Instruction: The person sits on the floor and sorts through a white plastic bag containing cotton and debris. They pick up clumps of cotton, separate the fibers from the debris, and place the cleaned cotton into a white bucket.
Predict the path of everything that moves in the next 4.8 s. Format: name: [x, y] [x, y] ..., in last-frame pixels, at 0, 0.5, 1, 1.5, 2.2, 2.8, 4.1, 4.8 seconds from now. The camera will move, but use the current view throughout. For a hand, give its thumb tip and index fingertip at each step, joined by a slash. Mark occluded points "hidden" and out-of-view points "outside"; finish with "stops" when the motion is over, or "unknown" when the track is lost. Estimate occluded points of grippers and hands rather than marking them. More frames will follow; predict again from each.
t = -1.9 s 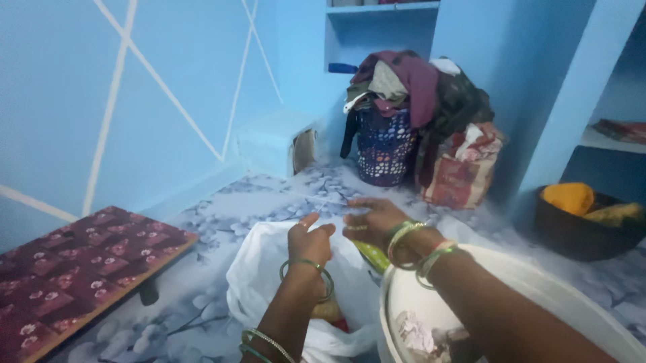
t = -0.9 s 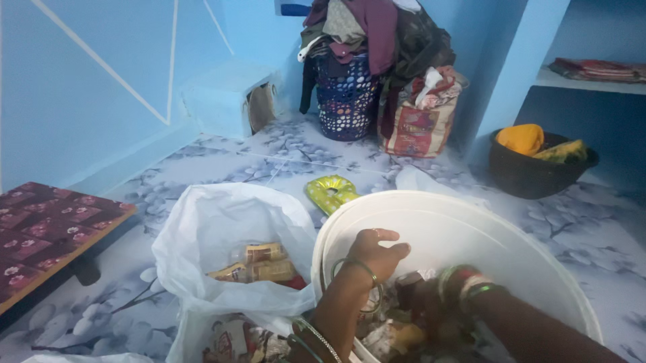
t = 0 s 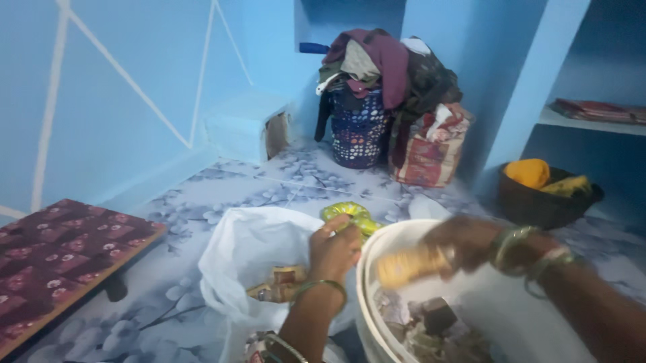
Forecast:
small yellow-labelled plastic bottle: [409, 266] [386, 232] [254, 288] stops
large crumpled white paper: [392, 308] [392, 308] [392, 308] [411, 308] [475, 257] [483, 248] [471, 250] [462, 249]
left hand: [354, 227]/[348, 218] [269, 234]/[260, 233] [321, 221]/[313, 211] [392, 227]/[392, 214] [446, 262]/[427, 238] [460, 275]/[458, 238] [469, 267]/[457, 246] [454, 262]/[442, 236]
right hand: [445, 278]/[423, 261] [376, 201]/[373, 189] [381, 225]/[375, 222] [431, 307]/[405, 304] [472, 235]/[465, 208] [478, 233]/[465, 232] [472, 248]/[466, 241] [464, 249]/[443, 233]

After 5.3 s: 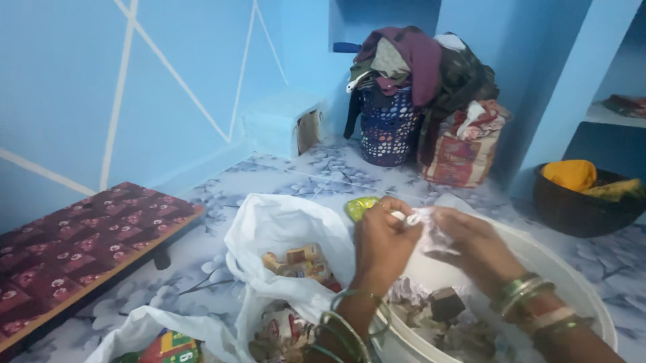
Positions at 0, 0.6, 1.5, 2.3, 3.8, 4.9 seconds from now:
large crumpled white paper: [424, 227] [284, 315] [282, 312] [282, 312] [282, 312] hidden
small crumpled white paper scrap: [406, 291] [406, 291] [406, 291] [430, 272] [457, 226] [285, 299]
left hand: [417, 226]/[409, 216] [260, 299]/[252, 292] [407, 214]/[404, 210] [417, 249]/[408, 226] [445, 238]/[445, 229] [258, 303]/[249, 297]
right hand: [438, 222]/[426, 217] [290, 309]/[287, 300] [408, 251]/[396, 243] [438, 262]/[428, 253] [465, 232]/[457, 219] [292, 298]/[291, 286]

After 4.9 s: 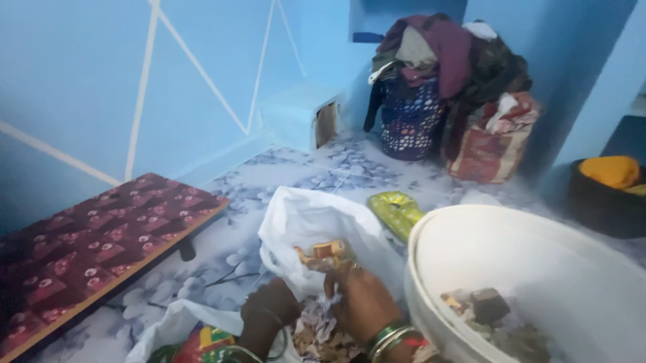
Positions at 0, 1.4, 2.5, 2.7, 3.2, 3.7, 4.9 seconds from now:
crumpled white printed paper slip: hidden hidden [487, 288] [497, 263] [506, 246] [508, 228] [490, 237]
left hand: [293, 306]/[282, 299] [504, 243]/[496, 239] [484, 270]/[458, 240] [497, 256]/[481, 246] [498, 230]/[484, 217] [491, 235]/[490, 223] [489, 233]/[478, 228]
right hand: [336, 304]/[335, 291] [486, 270]/[477, 271] [502, 277]/[483, 269] [509, 249]/[499, 237] [516, 238]/[511, 227] [537, 235]/[518, 222] [500, 256]/[491, 218]

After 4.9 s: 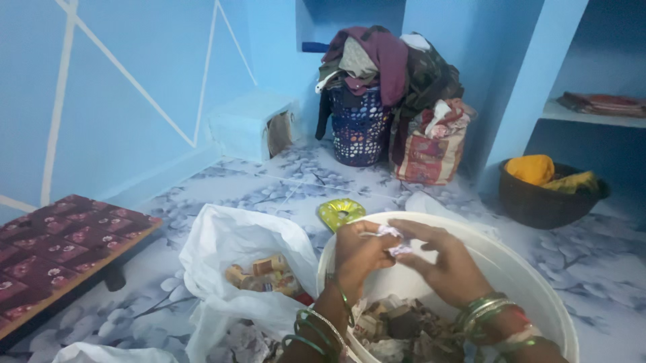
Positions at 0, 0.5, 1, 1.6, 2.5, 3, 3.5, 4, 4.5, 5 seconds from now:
crumpled white printed paper slip: [394, 240] [322, 248] [240, 342] outside hidden hidden hidden hidden hidden hidden
small clear bottle with yellow and blue label: hidden hidden hidden hidden hidden hidden hidden [344, 204] [311, 250] [282, 290]
left hand: [394, 236]/[388, 232] [312, 242]/[313, 239] [232, 338]/[219, 328] [233, 328]/[220, 317] [387, 260]/[380, 246] [400, 290]/[396, 270] [395, 270]/[383, 249] [285, 198]/[284, 190] [248, 207]/[257, 209] [389, 224]/[391, 220]
right hand: [403, 257]/[394, 221] [323, 253]/[316, 234] [257, 334]/[252, 325] [240, 346]/[242, 343] [389, 271]/[373, 266] [396, 308]/[387, 303] [395, 279]/[390, 273] [345, 176]/[344, 160] [268, 207]/[260, 195] [383, 244]/[377, 235]

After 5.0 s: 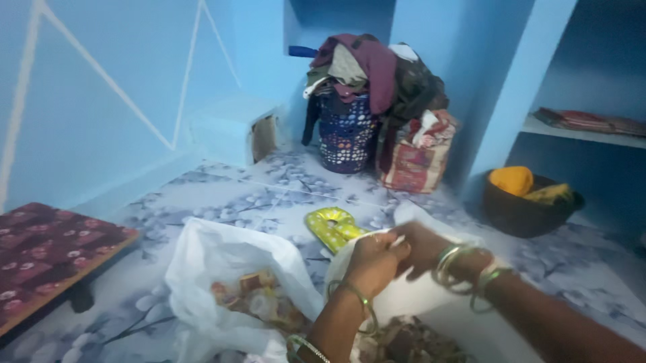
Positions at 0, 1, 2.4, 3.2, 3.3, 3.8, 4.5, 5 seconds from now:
brown-stained crumpled paper: hidden [417, 287] [408, 271] [410, 247] [413, 249] [393, 245] [253, 338] hidden
left hand: [405, 246]/[404, 240] [404, 287]/[399, 270] [405, 256]/[407, 247] [397, 248]/[388, 231] [403, 246]/[396, 234] [390, 244]/[390, 237] [268, 325]/[264, 322] [285, 287]/[293, 277]
right hand: [395, 265]/[386, 254] [412, 258]/[402, 259] [411, 239]/[397, 241] [420, 253]/[402, 232] [416, 244]/[407, 235] [404, 250]/[387, 235] [262, 353]/[252, 348] [286, 308]/[276, 283]

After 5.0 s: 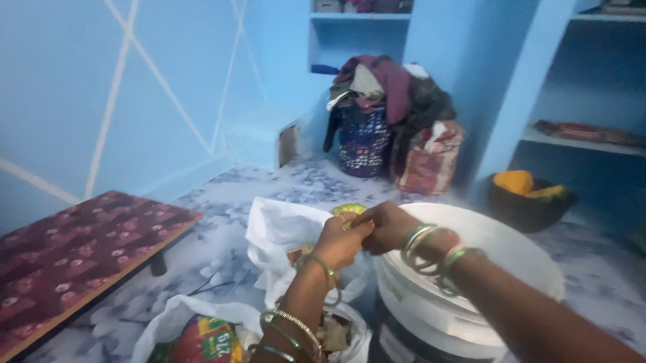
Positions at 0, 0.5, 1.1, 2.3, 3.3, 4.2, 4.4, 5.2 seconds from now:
small dark brown cardboard box: hidden hidden hidden [455, 242] [500, 218] [346, 259] [330, 305] hidden
left hand: [371, 223]/[371, 222] [457, 214]/[446, 209] [459, 239]/[451, 242] [457, 235]/[441, 231] [480, 212]/[476, 208] [328, 252]/[329, 260] [325, 264]/[321, 272] [456, 260]/[441, 264]
right hand: [365, 244]/[354, 231] [450, 229]/[437, 220] [460, 261]/[439, 250] [470, 233]/[462, 233] [508, 239]/[495, 203] [350, 266]/[340, 248] [333, 284]/[325, 254] [460, 287]/[449, 287]

